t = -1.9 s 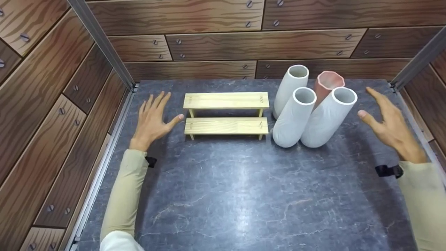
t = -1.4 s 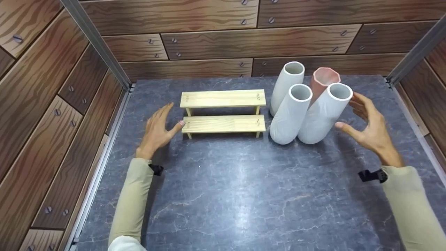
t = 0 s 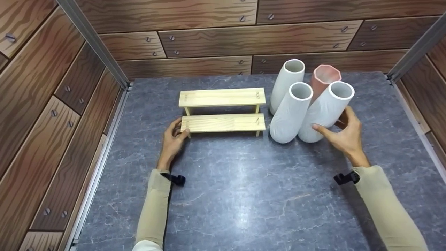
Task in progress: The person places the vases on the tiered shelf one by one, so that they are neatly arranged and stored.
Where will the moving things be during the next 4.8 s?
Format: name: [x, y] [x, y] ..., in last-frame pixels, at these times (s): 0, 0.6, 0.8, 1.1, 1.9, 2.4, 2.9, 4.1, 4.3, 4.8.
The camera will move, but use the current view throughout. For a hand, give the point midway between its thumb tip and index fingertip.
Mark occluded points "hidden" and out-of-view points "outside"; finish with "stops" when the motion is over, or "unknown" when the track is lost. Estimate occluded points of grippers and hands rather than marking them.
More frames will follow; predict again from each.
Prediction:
tall white textured vase: [326, 112] [333, 110] [337, 108] [341, 105] [338, 115] [323, 124] [293, 121] [226, 85] [218, 78] [202, 66]
right hand: [325, 120] [332, 117] [336, 115] [340, 113] [337, 124] [322, 132] [295, 130] [232, 93] [223, 87] [207, 75]

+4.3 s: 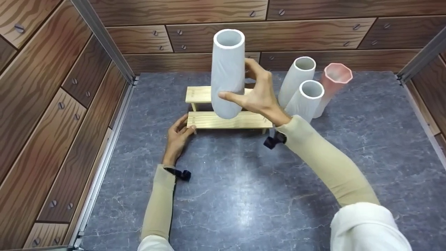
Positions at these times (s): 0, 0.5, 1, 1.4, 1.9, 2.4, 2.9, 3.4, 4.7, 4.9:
tall white textured vase: [228, 74] [211, 62] [207, 57] stops
right hand: [233, 83] [216, 71] [213, 64] [213, 66] [211, 67] [211, 67] [225, 77] [254, 92] [330, 112] [324, 115]

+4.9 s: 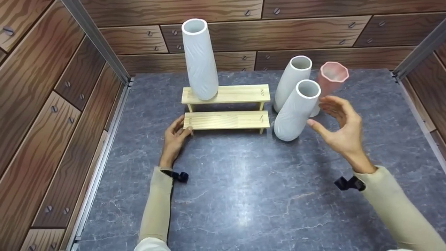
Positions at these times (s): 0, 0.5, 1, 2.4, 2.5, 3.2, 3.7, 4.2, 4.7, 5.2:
tall white textured vase: [297, 111] [297, 111] [297, 110] [296, 102] [294, 101] [283, 78] [269, 63] [256, 54] [251, 55] [249, 56]
right hand: [321, 114] [310, 117] [301, 120] [294, 114] [292, 112] [281, 93] [270, 79] [258, 71] [253, 70] [252, 70]

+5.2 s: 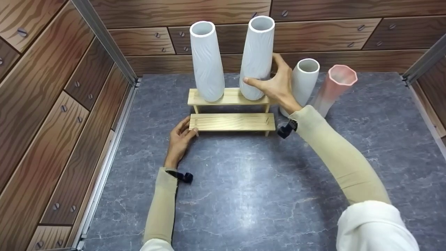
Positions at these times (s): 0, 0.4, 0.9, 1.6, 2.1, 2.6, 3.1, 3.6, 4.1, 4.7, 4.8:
right hand: [258, 73] [258, 74] [261, 74] [282, 83] [303, 90] [315, 95] [309, 99] [303, 96] stops

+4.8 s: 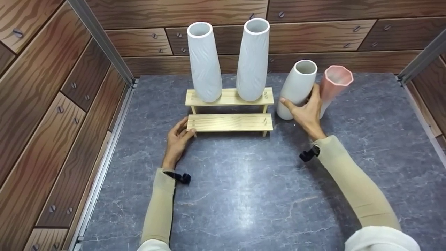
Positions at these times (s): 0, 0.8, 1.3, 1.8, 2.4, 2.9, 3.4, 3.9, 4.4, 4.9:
smooth white vase: [297, 89] [301, 97] [297, 99] [282, 100] [257, 103] [232, 101] [216, 100] [208, 101] stops
right hand: [298, 95] [300, 104] [297, 107] [282, 107] [259, 109] [236, 109] [221, 107] [213, 107] stops

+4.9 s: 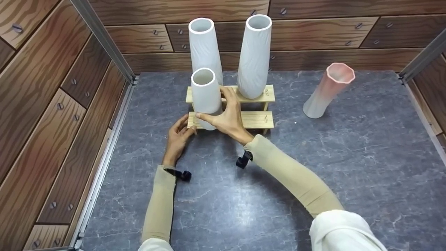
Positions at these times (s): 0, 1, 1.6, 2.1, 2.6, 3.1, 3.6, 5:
right hand: [212, 105] [211, 105] [232, 106] [274, 103] [308, 104] [333, 103] [329, 98] [326, 96]

